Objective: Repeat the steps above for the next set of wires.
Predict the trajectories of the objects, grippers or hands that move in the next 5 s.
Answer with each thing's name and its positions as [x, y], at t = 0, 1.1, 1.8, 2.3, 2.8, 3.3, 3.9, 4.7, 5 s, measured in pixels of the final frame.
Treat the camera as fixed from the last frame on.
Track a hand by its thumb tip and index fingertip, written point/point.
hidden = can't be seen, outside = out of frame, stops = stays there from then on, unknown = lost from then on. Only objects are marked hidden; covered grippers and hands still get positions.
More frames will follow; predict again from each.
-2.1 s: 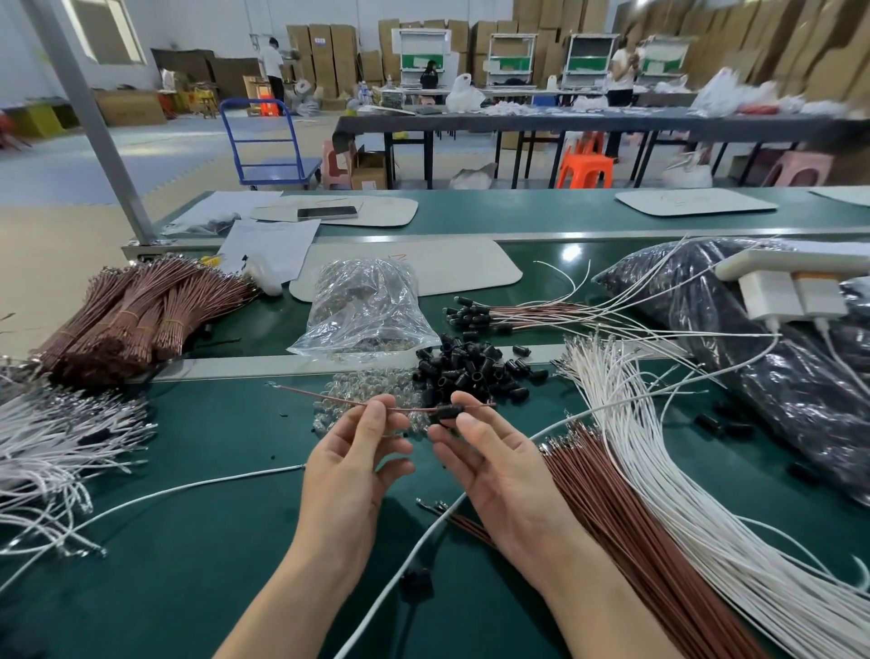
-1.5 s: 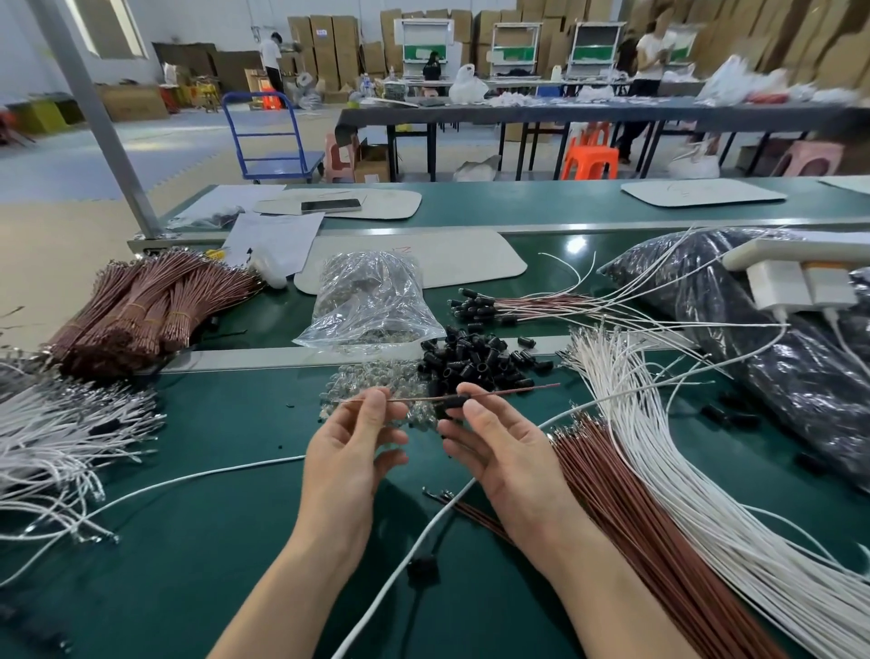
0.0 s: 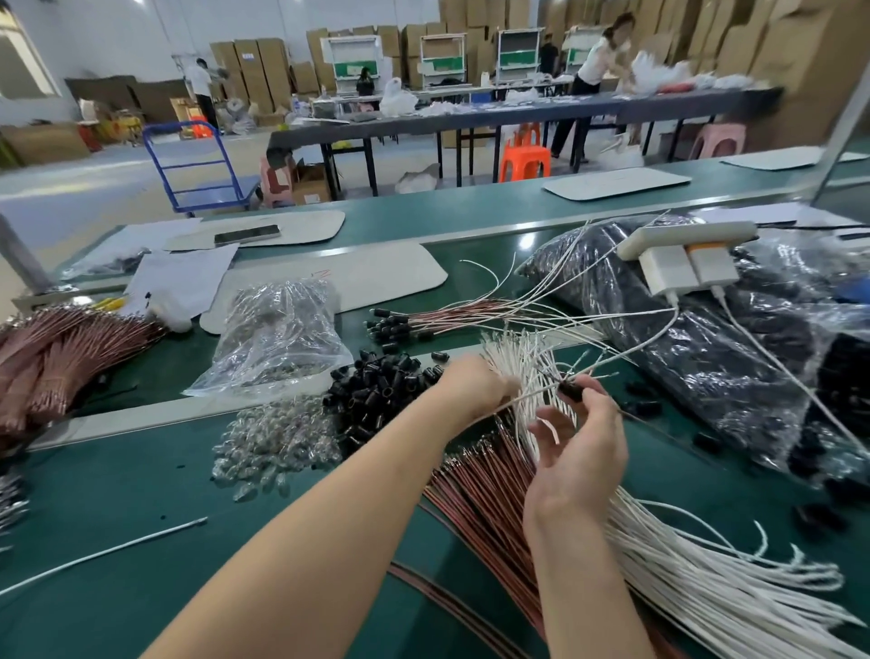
brown wire: [544, 389] [405, 419] [404, 430] [434, 419] [456, 418] [462, 421] [442, 424] [364, 458] [363, 455]
black plastic socket sleeve: [571, 390] [387, 434] [368, 451] [386, 430] [399, 420] [395, 421] [375, 431] [318, 464] [313, 461]
white wire: [523, 380] [311, 380] [292, 454] [241, 451] [219, 459] [218, 463] [230, 460] [243, 469] [260, 465]
left hand: [518, 379]/[497, 397] [183, 381]/[194, 381] [269, 443]/[295, 439] [232, 448]/[258, 438] [215, 447]/[239, 448] [220, 450]/[247, 451] [241, 448]/[268, 447] [304, 470]/[305, 459] [296, 465]/[303, 452]
right hand: [582, 394]/[571, 379] [388, 425]/[376, 390] [372, 443]/[350, 442] [394, 433]/[381, 412] [404, 429]/[410, 402] [402, 432]/[410, 402] [381, 444]/[382, 402] [326, 463]/[315, 448] [347, 444]/[332, 444]

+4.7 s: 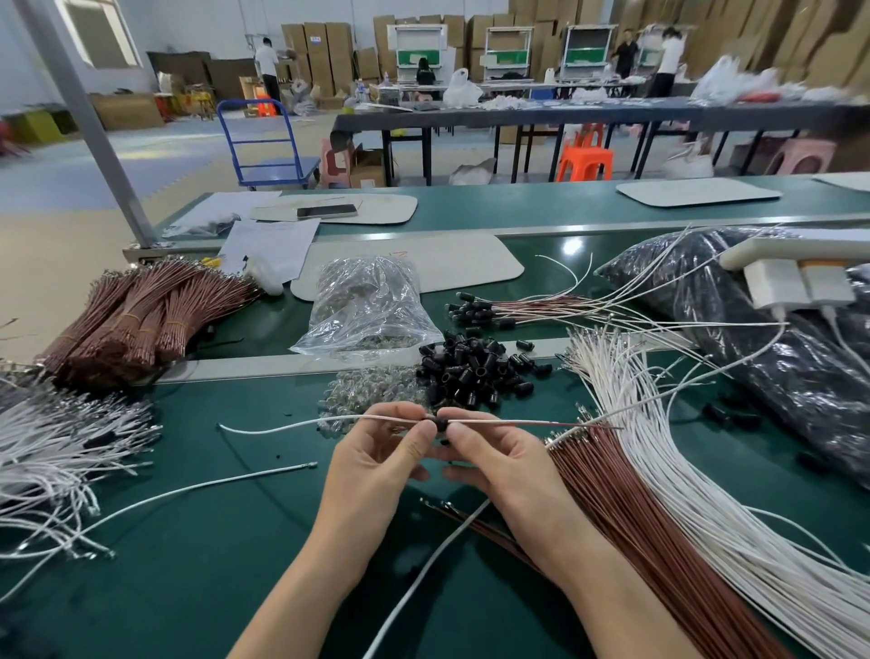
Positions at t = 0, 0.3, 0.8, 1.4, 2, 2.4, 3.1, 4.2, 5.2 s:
brown wire: [483, 423] [482, 420] [523, 414] [483, 397] [451, 394] [368, 351] [540, 407] [544, 412] [542, 402]
black plastic socket sleeve: [439, 423] [435, 419] [428, 415] [393, 400] [355, 391] [303, 392] [457, 426] [471, 425] [475, 425]
white wire: [374, 417] [389, 416] [411, 412] [440, 391] [499, 378] [461, 353] [540, 328] [529, 330] [548, 324]
left hand: [429, 426]/[427, 416] [422, 420]/[424, 410] [408, 410]/[417, 408] [374, 398]/[392, 401] [339, 393]/[359, 394] [293, 391]/[311, 393] [443, 434]/[450, 429] [438, 431]/[446, 443] [445, 437]/[454, 440]
right hand: [448, 422]/[434, 408] [472, 407]/[449, 407] [503, 391]/[484, 393] [603, 369]/[584, 366] [660, 358]/[643, 361] [617, 361]/[539, 380] [466, 418]/[451, 401] [460, 427]/[456, 411] [456, 428]/[457, 419]

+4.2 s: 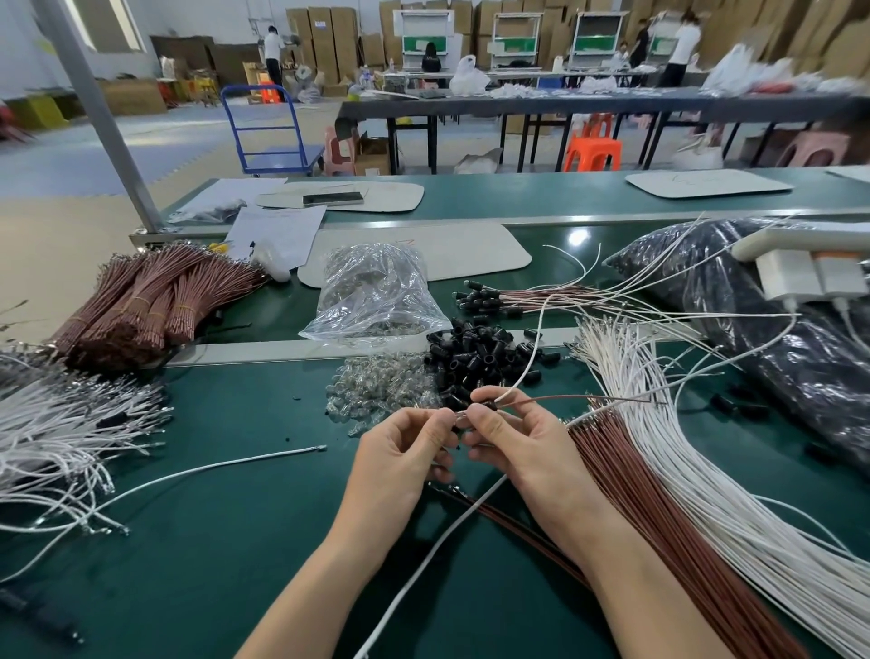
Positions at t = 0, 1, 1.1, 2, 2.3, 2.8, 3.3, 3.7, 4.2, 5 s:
brown wire: [555, 397] [552, 388] [551, 379] [548, 379] [551, 382] [549, 382] [548, 381] [570, 384] [562, 387] [556, 390]
black plastic socket sleeve: [481, 409] [485, 409] [485, 410] [487, 407] [493, 405] [492, 406] [491, 405] [513, 396] [509, 395] [505, 400]
white wire: [541, 315] [560, 310] [560, 311] [542, 312] [549, 311] [551, 310] [552, 309] [579, 310] [575, 311] [564, 312]
small clear plastic insert: hidden hidden hidden hidden hidden hidden hidden hidden [438, 410] [460, 413]
left hand: [448, 414]/[456, 427] [455, 421]/[465, 423] [458, 423]/[468, 423] [448, 421]/[455, 442] [439, 416]/[461, 435] [457, 421]/[461, 432] [457, 424]/[460, 435] [396, 420]/[391, 403] [435, 411]/[444, 406] [454, 419]/[461, 407]
right hand: [471, 410]/[467, 395] [466, 412]/[467, 403] [465, 413]/[466, 404] [460, 420]/[465, 402] [465, 418]/[471, 395] [463, 414]/[470, 394] [462, 417]/[468, 391] [485, 408]/[492, 377] [484, 407]/[485, 377] [480, 410]/[483, 379]

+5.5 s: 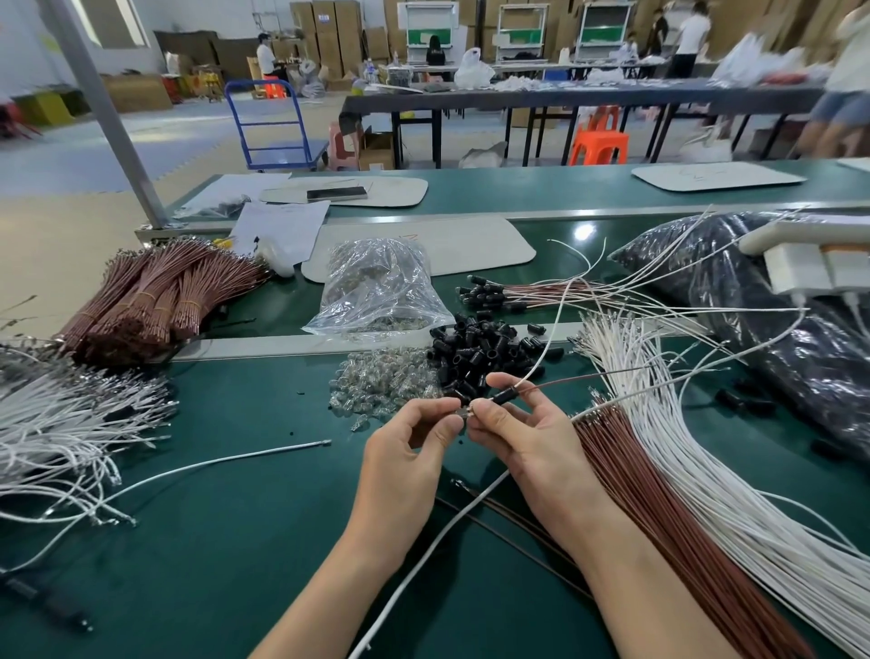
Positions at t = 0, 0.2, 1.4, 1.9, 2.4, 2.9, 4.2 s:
black plastic socket sleeve: [504, 395] [504, 398] [495, 401] [506, 395] [507, 395] [495, 397] [467, 401]
white wire: [561, 307] [559, 308] [541, 306] [554, 301] [548, 304] [541, 302] [535, 297]
left hand: [457, 417]/[462, 406] [456, 420]/[460, 406] [464, 431]/[461, 425] [463, 430]/[464, 412] [470, 430]/[464, 421] [464, 426]/[463, 419] [457, 420]/[455, 406]
right hand: [478, 406]/[480, 380] [476, 407]/[481, 385] [471, 411]/[469, 389] [482, 408]/[480, 382] [482, 407]/[482, 384] [472, 403]/[470, 384] [480, 393]/[452, 383]

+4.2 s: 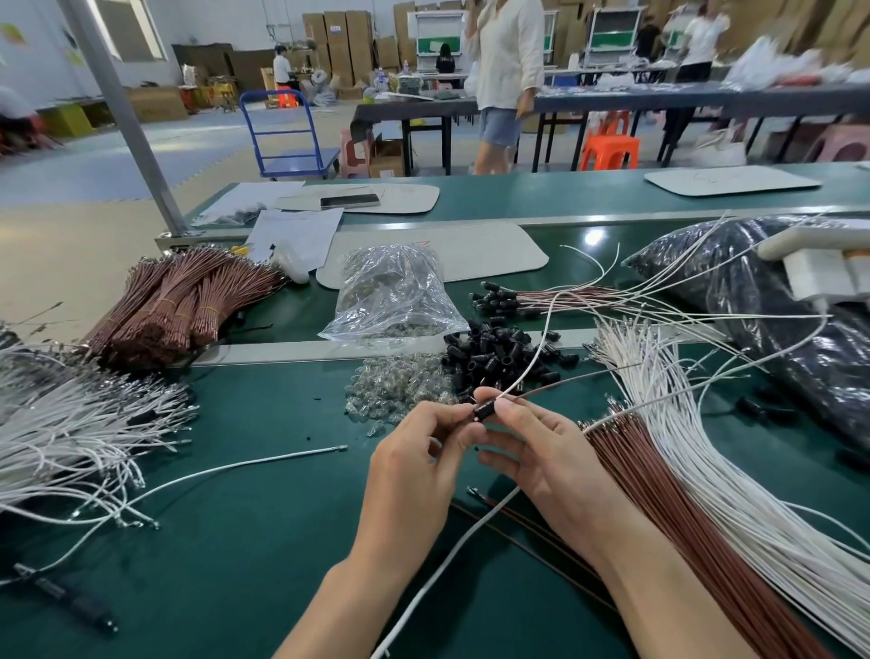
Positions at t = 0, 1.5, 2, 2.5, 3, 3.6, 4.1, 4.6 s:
brown wire: [564, 382] [562, 406] [560, 409] [553, 412] [558, 411] stops
black plastic socket sleeve: [484, 409] [448, 414] [443, 416] [436, 419] stops
white wire: [552, 306] [604, 363] [601, 362] [600, 364] [594, 360] [602, 366] [609, 375] [609, 370]
left hand: [474, 428]/[472, 414] [450, 405]/[456, 428] [458, 407]/[445, 437] [450, 407]/[434, 456] [452, 413]/[439, 463] [460, 410]/[436, 463] [452, 411]/[437, 468] [449, 408]/[437, 466]
right hand: [498, 401]/[469, 391] [473, 414]/[470, 403] [480, 414]/[471, 402] [476, 417]/[468, 410] [483, 416]/[471, 412] [469, 417]/[478, 417] [475, 415]/[470, 417] [477, 414]/[471, 417]

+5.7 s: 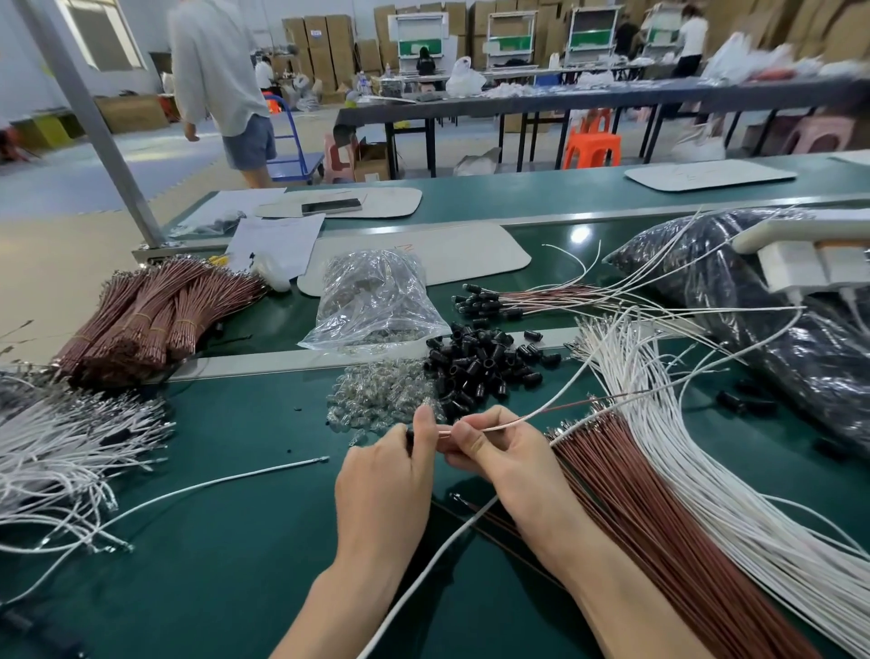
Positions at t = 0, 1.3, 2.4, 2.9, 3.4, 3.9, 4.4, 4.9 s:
brown wire: [541, 412] [460, 394] [564, 289] [560, 291] hidden hidden hidden hidden
black plastic socket sleeve: [415, 435] [345, 396] [498, 286] [498, 295] hidden hidden hidden hidden
white wire: [583, 367] [536, 400] [653, 266] [654, 275] hidden hidden hidden hidden
brown wire: [503, 545] [503, 545] [503, 545] [503, 545] [503, 545] [529, 560] [405, 472] [407, 474]
left hand: [425, 414]/[432, 460] [346, 381]/[367, 421] [502, 290]/[501, 281] [497, 300]/[493, 282] [471, 470]/[484, 449] [454, 493]/[468, 476] [322, 444]/[336, 438] [405, 463]/[407, 466]
right hand: [453, 422]/[451, 427] [497, 389]/[478, 386] [656, 261]/[673, 258] [616, 278]/[619, 246] [570, 346]/[568, 309] [508, 418]/[492, 386] [468, 444]/[455, 431] [476, 439]/[457, 424]

